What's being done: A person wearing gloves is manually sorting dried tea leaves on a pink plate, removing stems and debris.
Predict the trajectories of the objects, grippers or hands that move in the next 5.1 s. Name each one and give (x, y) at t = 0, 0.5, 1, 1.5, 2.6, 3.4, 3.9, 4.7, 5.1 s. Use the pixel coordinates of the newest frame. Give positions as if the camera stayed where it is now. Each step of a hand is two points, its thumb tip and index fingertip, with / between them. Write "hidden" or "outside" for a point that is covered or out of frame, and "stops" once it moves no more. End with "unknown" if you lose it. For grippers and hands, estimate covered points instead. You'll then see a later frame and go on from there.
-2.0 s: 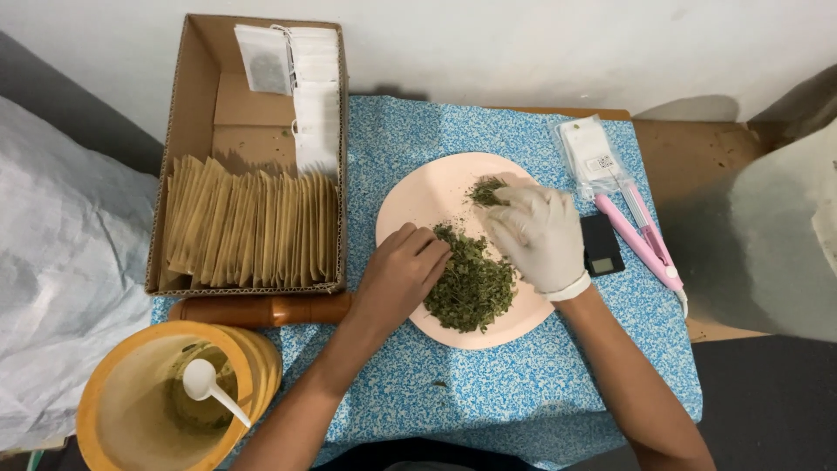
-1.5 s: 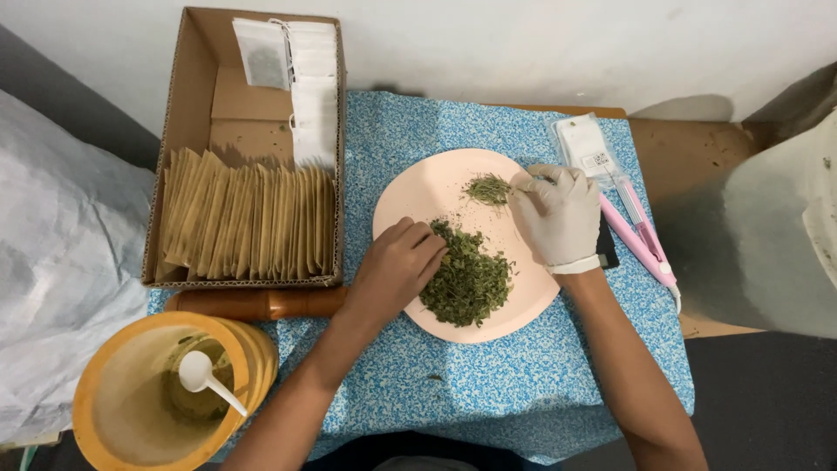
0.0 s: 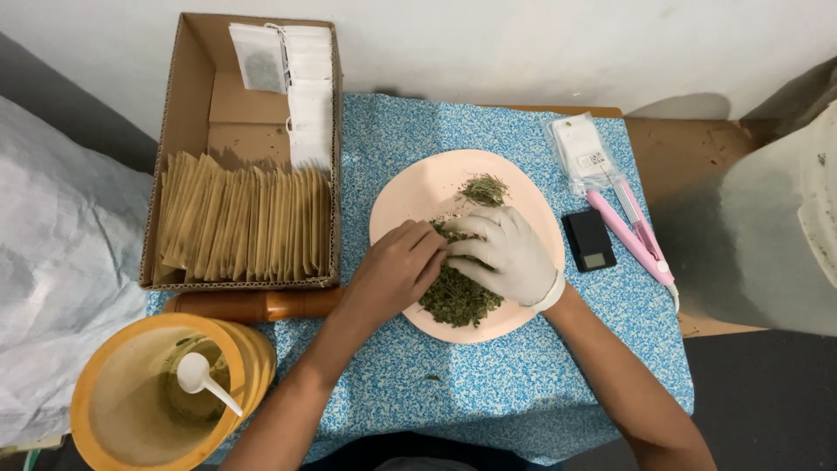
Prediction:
thin tea stem: hidden hidden (445, 248) (461, 226) hidden hidden hidden hidden hidden
left hand: (444, 250)/(440, 255) (437, 243)/(436, 253) (438, 244)/(441, 251) (438, 241)/(439, 236) (441, 251)/(441, 250) (437, 268)/(449, 263) (445, 269)/(442, 267) (443, 253)/(438, 254) (443, 256)/(438, 254)
right hand: (444, 260)/(444, 247) (451, 254)/(450, 246) (445, 257)/(443, 247) (464, 228)/(462, 225) (507, 195)/(509, 191) (503, 196)/(507, 195) (496, 201)/(501, 198) (449, 257)/(452, 240) (448, 257)/(446, 245)

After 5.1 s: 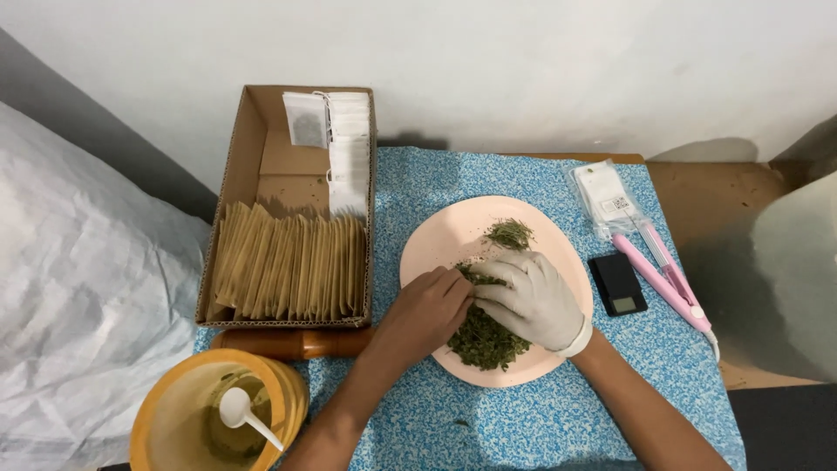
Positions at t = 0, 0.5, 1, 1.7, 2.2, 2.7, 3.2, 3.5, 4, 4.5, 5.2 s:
thin tea stem: hidden hidden (471, 279) (476, 277) (497, 259) hidden hidden hidden hidden hidden hidden
left hand: (469, 299)/(463, 297) (465, 296)/(459, 296) (463, 295)/(459, 293) (458, 282)/(450, 290) (455, 288)/(459, 290) (455, 288)/(463, 289) (456, 290)/(469, 287) (453, 284)/(465, 282) (456, 286)/(466, 284) (454, 286)/(471, 279) (455, 293)/(472, 282)
right hand: (474, 299)/(471, 288) (472, 296)/(465, 285) (477, 291)/(472, 285) (483, 284)/(481, 278) (499, 261)/(502, 260) (532, 236)/(535, 237) (529, 234)/(525, 230) (523, 240)/(523, 238) (516, 244)/(516, 240) (484, 289)/(481, 284) (475, 307)/(475, 304)

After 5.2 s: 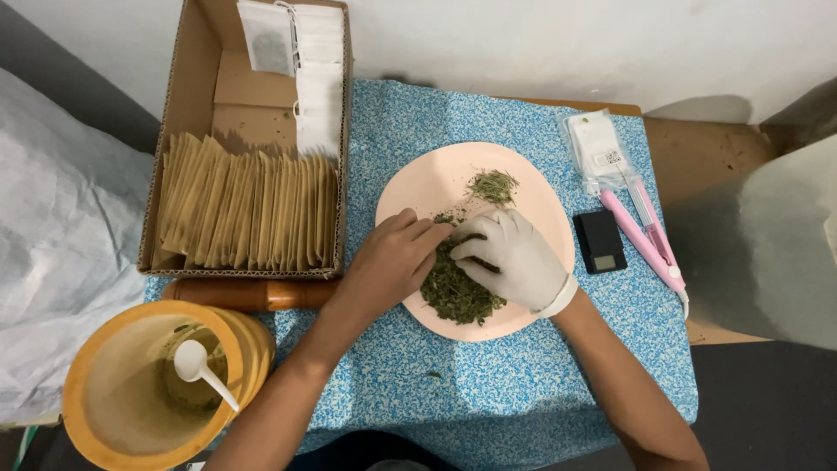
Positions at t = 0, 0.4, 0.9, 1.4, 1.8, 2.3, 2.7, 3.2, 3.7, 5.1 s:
thin tea stem: hidden hidden hidden hidden hidden (462, 235) (511, 188) hidden hidden hidden
left hand: (434, 245)/(453, 234) (436, 248)/(448, 241) (448, 254)/(450, 251) (444, 236)/(443, 239) (448, 236)/(446, 244) (452, 236)/(448, 242) (451, 238)/(454, 232) (449, 243)/(455, 238) (451, 253)/(455, 246) (456, 257)/(457, 252)
right hand: (454, 260)/(455, 257) (461, 254)/(459, 250) (463, 252)/(461, 247) (455, 256)/(457, 249) (459, 253)/(464, 233) (465, 236)/(465, 229) (517, 192)/(524, 197) (515, 194)/(521, 193) (498, 204)/(499, 205) (475, 255)/(475, 250)

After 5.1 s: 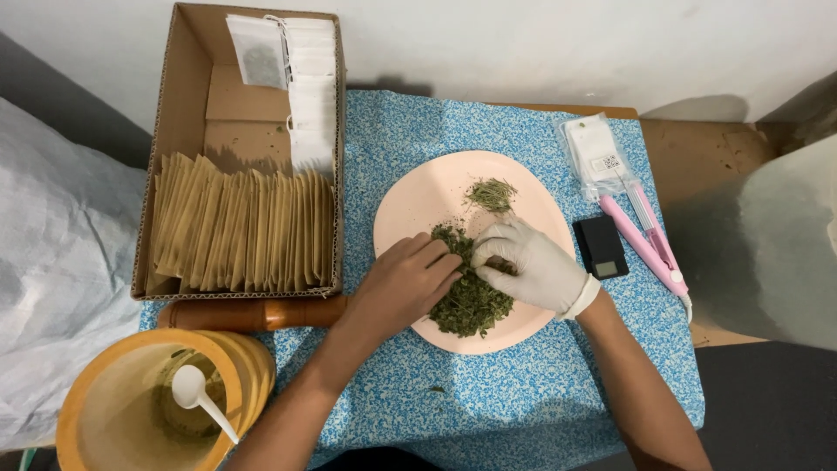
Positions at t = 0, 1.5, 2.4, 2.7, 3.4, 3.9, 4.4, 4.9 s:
thin tea stem: hidden hidden (471, 259) (499, 214) (508, 196) hidden hidden hidden
thin tea stem: hidden hidden hidden hidden hidden hidden (410, 250) (432, 257)
left hand: (456, 273)/(456, 268) (455, 274)/(451, 281) (449, 269)/(449, 269) (454, 271)/(448, 276) (448, 267)/(446, 268) (437, 263)/(431, 266) (435, 257)/(425, 260) (453, 268)/(447, 270)
right hand: (475, 269)/(474, 264) (463, 276)/(469, 267) (473, 263)/(470, 260) (501, 221)/(499, 216) (515, 200)/(518, 198) (505, 211)/(504, 205) (468, 254)/(468, 248) (454, 279)/(451, 249)

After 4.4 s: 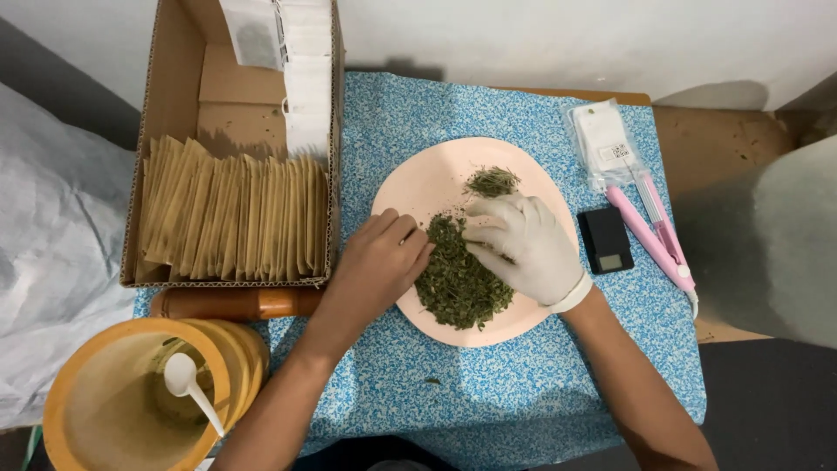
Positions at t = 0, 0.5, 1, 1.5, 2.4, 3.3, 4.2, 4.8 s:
thin tea stem: (407, 238) (430, 246) (454, 254) (459, 245) (498, 199) hidden hidden hidden
left hand: (433, 246)/(423, 248) (450, 258)/(445, 260) (454, 258)/(448, 262) (443, 251)/(441, 253) (441, 251)/(437, 254) (435, 251)/(433, 253) (436, 255)/(438, 254) (446, 265)/(447, 261)
right hand: (468, 243)/(468, 237) (451, 269)/(449, 238) (457, 257)/(452, 246) (461, 248)/(459, 241) (499, 205)/(500, 201) (518, 183)/(518, 177) (461, 267)/(460, 259) (461, 267)/(463, 261)

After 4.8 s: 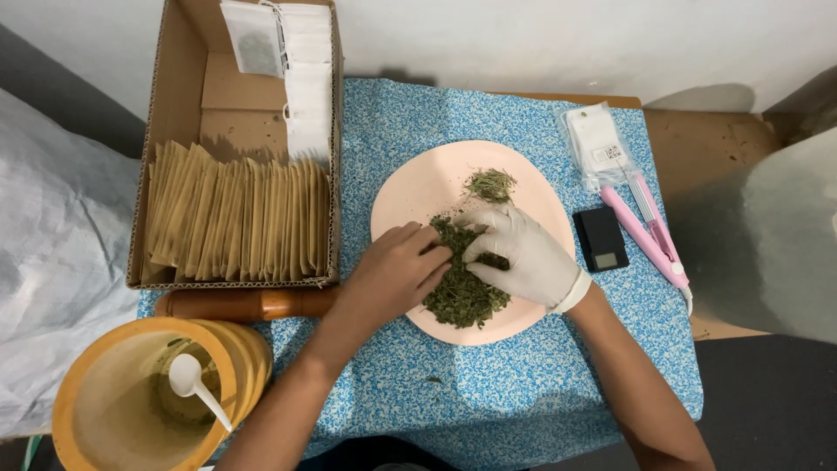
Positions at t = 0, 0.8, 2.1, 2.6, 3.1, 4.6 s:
left hand: (445, 265)/(446, 261) (441, 261)/(446, 259) (450, 252)/(443, 259) (451, 252)/(444, 259) (449, 252)/(448, 251) (447, 247)/(451, 225)
right hand: (460, 266)/(461, 260) (458, 267)/(461, 260) (455, 268)/(456, 251) (457, 256)/(457, 250) (463, 250)/(461, 247) (516, 183)/(513, 174)

